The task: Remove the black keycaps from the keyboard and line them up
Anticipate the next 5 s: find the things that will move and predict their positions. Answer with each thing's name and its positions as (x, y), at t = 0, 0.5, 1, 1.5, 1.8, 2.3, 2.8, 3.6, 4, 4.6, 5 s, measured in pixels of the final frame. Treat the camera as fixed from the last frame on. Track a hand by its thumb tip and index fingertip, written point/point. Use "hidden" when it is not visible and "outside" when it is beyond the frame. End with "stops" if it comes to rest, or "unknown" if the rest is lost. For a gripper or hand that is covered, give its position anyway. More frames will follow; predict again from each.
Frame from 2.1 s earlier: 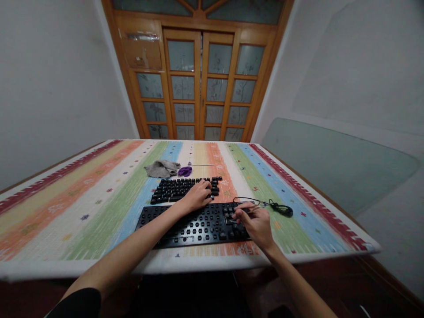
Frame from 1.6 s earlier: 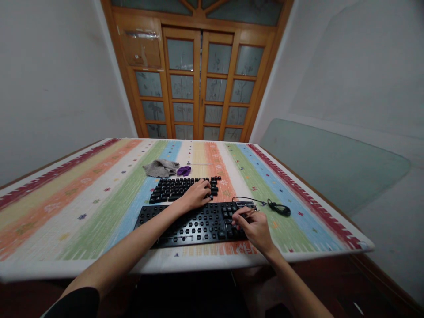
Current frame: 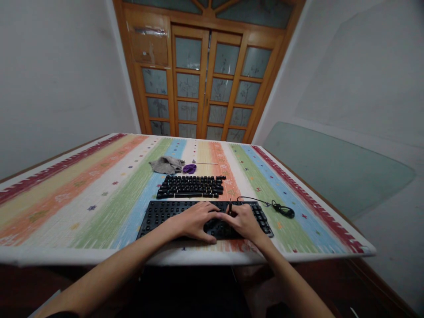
wire keycap puller: (229, 209) (233, 202) (236, 188) (238, 187) (238, 185) (243, 183) (248, 183) (249, 184) (249, 184) (247, 187) (245, 188)
black keycap: hidden (227, 221) (225, 202) (226, 198) (222, 197) (224, 188) (222, 196) stops
left hand: (214, 245)/(222, 221) (213, 243)/(224, 215) (209, 244)/(218, 215) (224, 202)/(223, 199) (222, 199)/(221, 199) (224, 191)/(222, 190) (221, 198)/(219, 196) (220, 198)/(219, 196) (220, 198)/(220, 197) (222, 216)/(223, 210) (218, 243)/(224, 216)
right hand: (216, 216)/(226, 223) (222, 201)/(228, 215) (226, 189)/(229, 198) (227, 188)/(229, 196) (226, 187)/(231, 197) (236, 180)/(235, 187) (241, 180)/(241, 186) (241, 181)/(241, 188) (242, 182)/(241, 189) (240, 184)/(240, 191) (239, 184)/(237, 193)

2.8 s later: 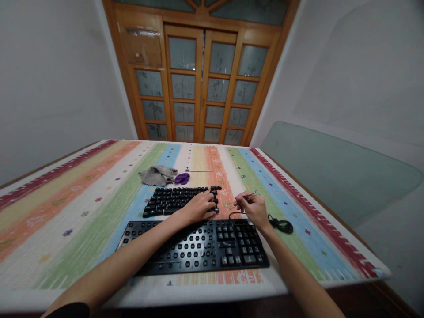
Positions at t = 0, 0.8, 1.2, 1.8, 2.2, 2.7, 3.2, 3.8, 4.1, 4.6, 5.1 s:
wire keycap puller: (243, 199) (244, 199) (245, 199) (243, 203) (240, 205) (236, 212) (228, 217) (219, 208) (216, 202) (224, 193) (234, 192)
black keycap: hidden hidden hidden hidden hidden hidden hidden hidden (214, 219) (212, 212) (221, 204)
left hand: (215, 213)/(214, 210) (214, 213)/(213, 211) (214, 213)/(214, 212) (215, 239)/(216, 230) (209, 274)/(217, 238) (206, 275)/(217, 240) (202, 274)/(212, 238) (203, 274)/(211, 237) (202, 274)/(212, 237) (214, 221)/(213, 209) (224, 211)/(225, 199)
right hand: (236, 196)/(236, 202) (236, 197)/(236, 203) (237, 197)/(236, 204) (234, 200)/(235, 207) (233, 201)/(233, 210) (227, 213)/(228, 221) (216, 220)/(220, 226) (206, 213)/(215, 221) (203, 205)/(214, 217) (214, 196)/(218, 205) (224, 194)/(225, 202)

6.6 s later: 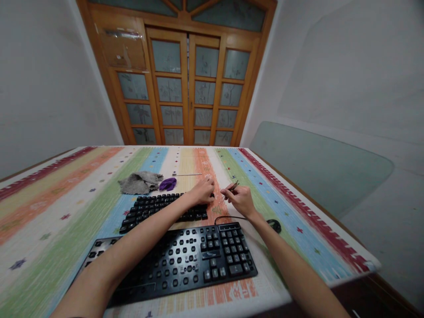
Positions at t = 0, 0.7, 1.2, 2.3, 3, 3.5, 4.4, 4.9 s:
wire keycap puller: (231, 189) (231, 189) (228, 196) (214, 218) (220, 203) (226, 201) (236, 191) (236, 192)
black keycap: hidden hidden hidden hidden (210, 227) (211, 221) (214, 192) (215, 194)
left hand: (211, 197)/(210, 197) (209, 197)/(209, 197) (209, 196)/(210, 194) (196, 250)/(198, 244) (209, 237)/(210, 220) (210, 224)/(213, 217) (213, 196)/(214, 194) (214, 196)/(214, 196)
right hand: (221, 190)/(224, 198) (219, 192)/(224, 200) (216, 198)/(222, 207) (199, 230)/(210, 232) (210, 205)/(213, 216) (215, 204)/(216, 215) (225, 191)/(227, 200) (224, 192)/(228, 202)

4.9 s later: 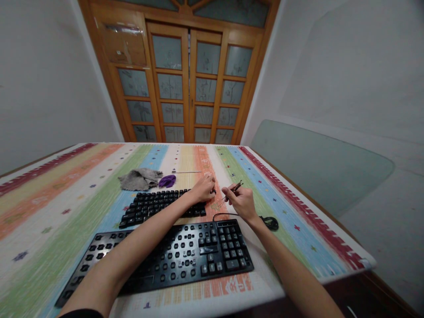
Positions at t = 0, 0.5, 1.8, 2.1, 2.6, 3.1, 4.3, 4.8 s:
wire keycap puller: (234, 189) (233, 189) (223, 209) (221, 213) (217, 216) (217, 203) (231, 193) (239, 190)
black keycap: hidden hidden hidden hidden hidden (214, 226) (212, 198) (217, 191)
left hand: (213, 193)/(213, 193) (214, 194)/(213, 192) (210, 215)/(207, 220) (198, 232)/(208, 230) (200, 234)/(206, 235) (203, 233)/(206, 236) (210, 201)/(213, 201) (218, 194)/(219, 193)
right hand: (222, 189)/(226, 199) (221, 189)/(225, 199) (210, 224)/(215, 224) (208, 231)/(214, 227) (203, 232)/(214, 231) (204, 205)/(214, 218) (219, 193)/(222, 203) (227, 188)/(229, 200)

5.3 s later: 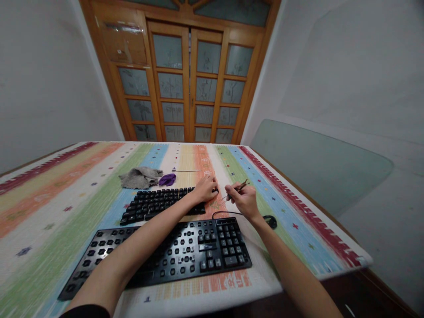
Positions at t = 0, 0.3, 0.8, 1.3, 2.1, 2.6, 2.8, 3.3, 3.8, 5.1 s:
wire keycap puller: (238, 188) (238, 188) (219, 208) (211, 219) (204, 211) (216, 202) (218, 203) (220, 204) (225, 200) (238, 190)
black keycap: hidden hidden hidden hidden (203, 231) (203, 226) (204, 226) (203, 220) (205, 211) (209, 195)
left hand: (217, 192)/(216, 191) (217, 192)/(216, 190) (202, 208)/(204, 209) (193, 232)/(195, 232) (191, 232)/(194, 230) (201, 235)/(205, 218) (206, 234)/(209, 215) (202, 222)/(205, 220) (206, 215)/(206, 212) (209, 195)/(209, 198)
right hand: (226, 187)/(227, 199) (225, 187)/(227, 198) (203, 219)/(209, 224) (192, 239)/(201, 236) (190, 215)/(201, 226) (203, 207)/(207, 218) (207, 209)/(209, 216) (206, 210)/(209, 217) (212, 200)/(214, 207) (227, 186)/(227, 197)

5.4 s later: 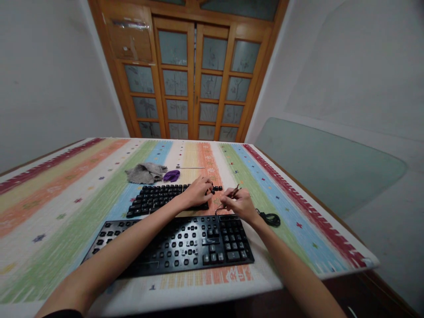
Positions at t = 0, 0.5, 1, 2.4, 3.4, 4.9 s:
wire keycap puller: (232, 194) (219, 209) (215, 218) (228, 199) (244, 187) (222, 213)
black keycap: hidden hidden hidden (212, 213) (218, 191) (216, 193)
left hand: (211, 193)/(212, 195) (200, 228)/(202, 228) (199, 230)/(200, 230) (209, 215)/(213, 214) (217, 193)/(217, 192) (203, 234)/(207, 232)
right hand: (219, 197)/(222, 206) (204, 222)/(213, 224) (200, 233)/(211, 232) (214, 200)/(216, 208) (232, 183)/(232, 196) (210, 234)/(216, 227)

